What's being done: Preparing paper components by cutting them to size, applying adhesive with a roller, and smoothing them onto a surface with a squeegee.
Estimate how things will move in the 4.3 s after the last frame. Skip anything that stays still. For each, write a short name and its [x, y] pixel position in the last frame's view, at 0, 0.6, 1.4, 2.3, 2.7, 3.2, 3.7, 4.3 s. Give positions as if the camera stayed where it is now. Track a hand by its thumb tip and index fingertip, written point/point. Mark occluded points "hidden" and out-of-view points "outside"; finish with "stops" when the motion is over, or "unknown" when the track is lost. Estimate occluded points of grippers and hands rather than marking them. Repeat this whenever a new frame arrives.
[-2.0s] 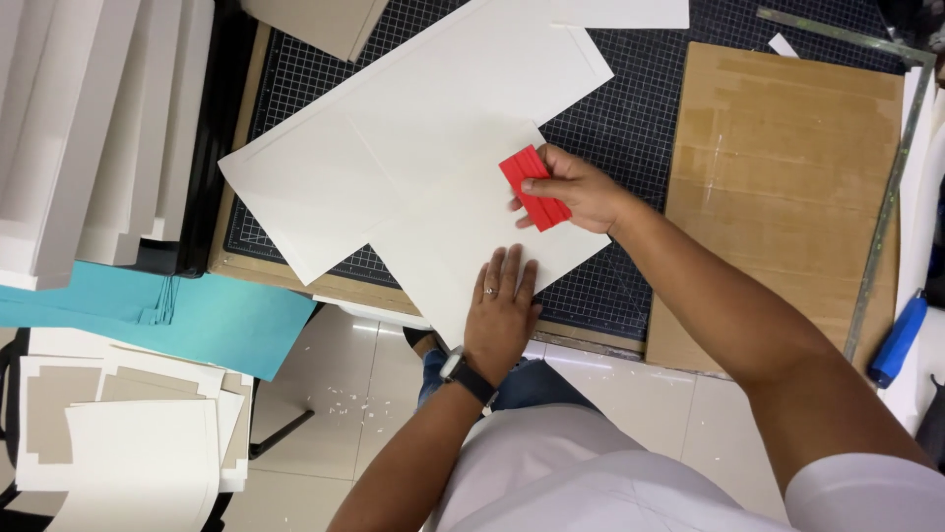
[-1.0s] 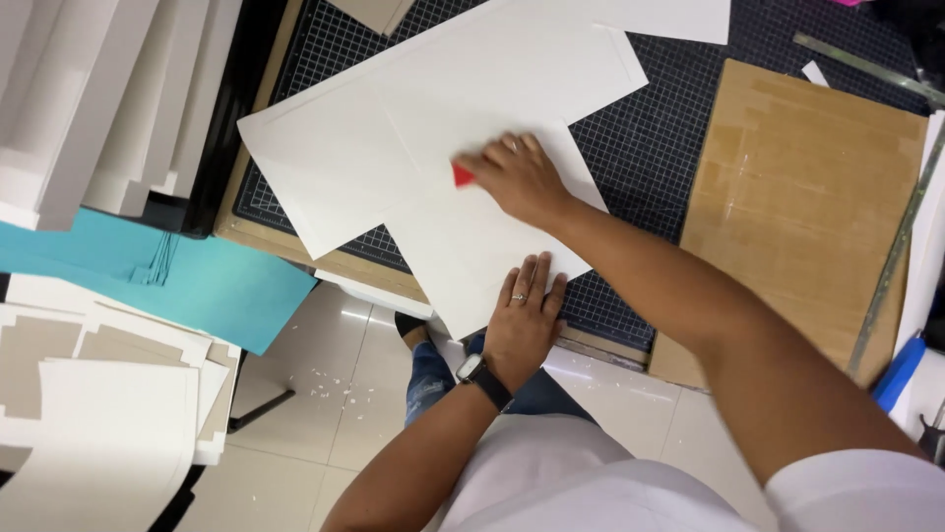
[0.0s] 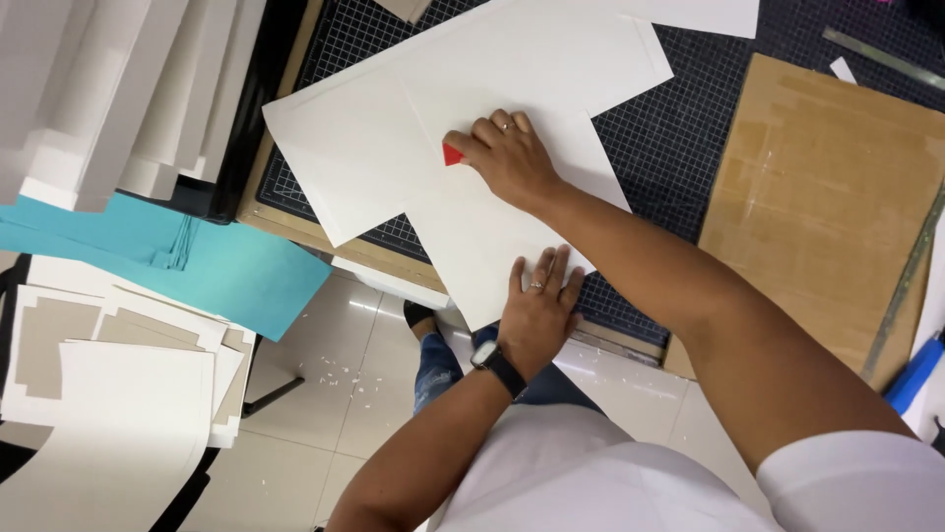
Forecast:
red plastic squeegee: [455, 152] [526, 194] [554, 190] [572, 136] [571, 126] [620, 190] [576, 218] [562, 182]
left hand: [579, 319]/[581, 272] [581, 317]/[581, 273] [578, 318]/[578, 273] [551, 246]/[547, 205] [553, 237]/[550, 198] [546, 260]/[555, 223] [549, 317]/[556, 272] [550, 333]/[553, 286]
right hand: [466, 161]/[452, 147] [529, 186]/[521, 178] [561, 185]/[549, 159] [574, 152]/[589, 111] [572, 138]/[592, 100] [618, 212]/[624, 180] [581, 215]/[565, 195] [566, 202]/[553, 177]

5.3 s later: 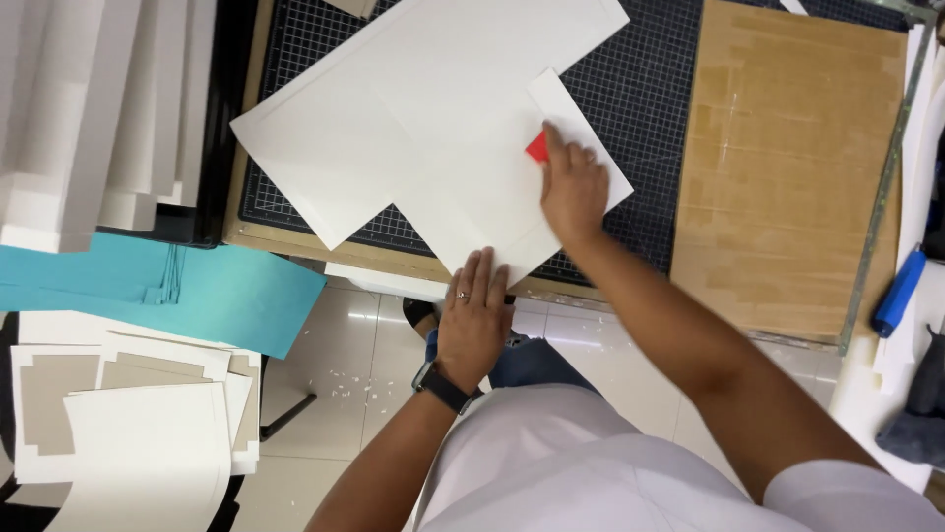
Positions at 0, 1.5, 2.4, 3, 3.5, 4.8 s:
red plastic squeegee: [539, 148] [468, 201] [466, 201] [462, 200] [461, 199] [499, 191]
left hand: [512, 310]/[508, 268] [457, 247]/[460, 223] [447, 251]/[455, 227] [457, 253]/[462, 229] stops
right hand: [538, 180]/[533, 148] [462, 216]/[479, 192] [463, 218]/[484, 205] [469, 204]/[466, 186] [467, 202]/[471, 190] [511, 197]/[513, 168]

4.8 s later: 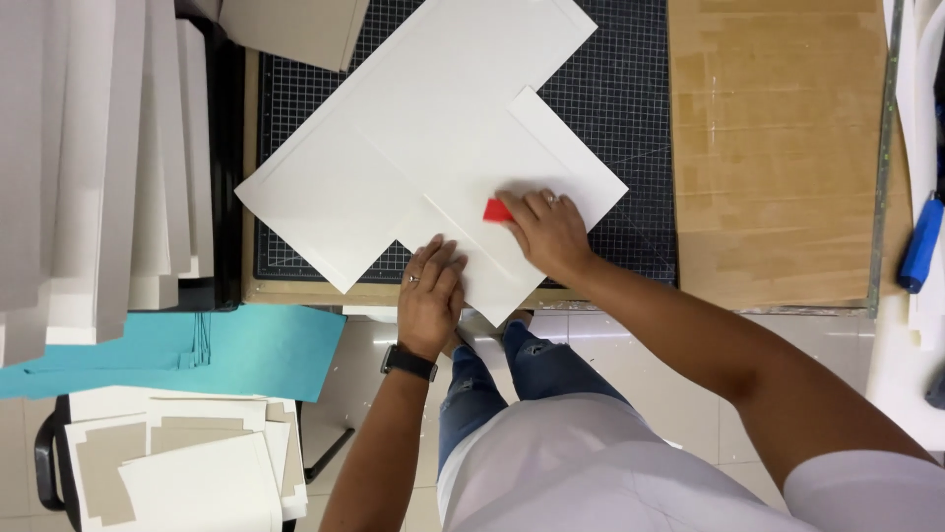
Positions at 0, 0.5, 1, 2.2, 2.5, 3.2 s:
red plastic squeegee: [498, 210] [508, 116] [442, 180] [453, 195] [466, 212] [661, 136]
right hand: [509, 214]/[507, 186] [506, 144]/[509, 118] [470, 182]/[461, 162] [476, 204]/[469, 182] [491, 220]/[483, 197] [656, 146]/[681, 131]

